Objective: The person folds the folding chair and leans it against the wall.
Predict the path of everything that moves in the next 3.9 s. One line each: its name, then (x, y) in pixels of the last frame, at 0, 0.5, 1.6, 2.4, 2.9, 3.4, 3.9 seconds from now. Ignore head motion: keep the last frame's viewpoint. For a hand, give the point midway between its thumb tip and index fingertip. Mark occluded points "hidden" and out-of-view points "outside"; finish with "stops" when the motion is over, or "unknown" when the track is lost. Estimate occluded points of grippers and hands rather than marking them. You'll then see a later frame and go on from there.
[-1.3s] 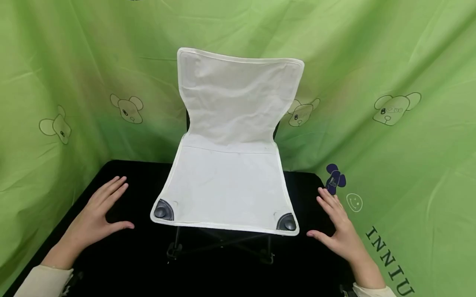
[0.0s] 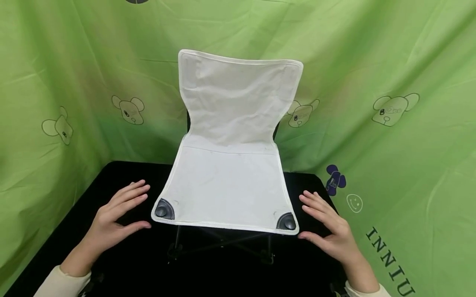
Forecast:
left hand: (161, 211) (170, 215) (180, 216) (183, 213) (186, 207) (189, 199) (195, 198)
right hand: (313, 222) (308, 225) (296, 229) (297, 225) (297, 216) (297, 208) (296, 205)

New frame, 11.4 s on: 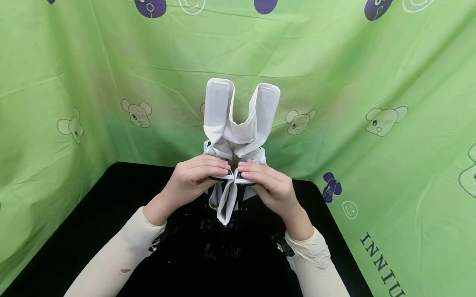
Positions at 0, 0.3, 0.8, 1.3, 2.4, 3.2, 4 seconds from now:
left hand: (238, 177) (237, 179) (237, 179) (233, 177) (215, 177) (206, 186) (201, 194)
right hand: (257, 179) (258, 179) (261, 179) (262, 181) (280, 187) (294, 189) (292, 195)

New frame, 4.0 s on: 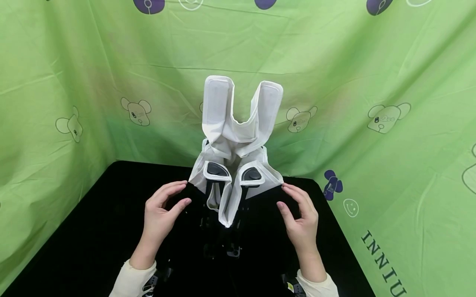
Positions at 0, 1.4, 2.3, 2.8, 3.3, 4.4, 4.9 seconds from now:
left hand: (200, 194) (213, 214) (219, 226) (223, 227) (227, 227) stops
right hand: (293, 194) (274, 209) (262, 221) (254, 226) (250, 228) stops

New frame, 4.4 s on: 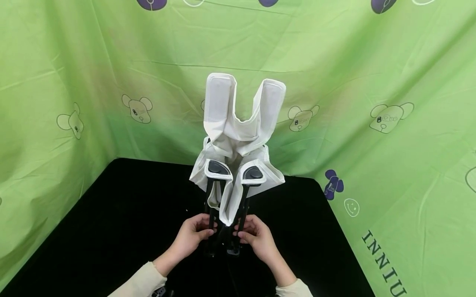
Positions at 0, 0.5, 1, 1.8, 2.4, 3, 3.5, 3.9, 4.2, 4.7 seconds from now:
white folding chair with black legs: (235, 156) (235, 156) (235, 155) (235, 148) (236, 144) (236, 143) (236, 141) (234, 139) stops
left hand: (227, 226) (229, 227) (229, 225) (230, 216) (230, 209) (231, 209) (230, 206) stops
right hand: (251, 228) (251, 228) (251, 225) (251, 216) (251, 209) (251, 209) (250, 205) stops

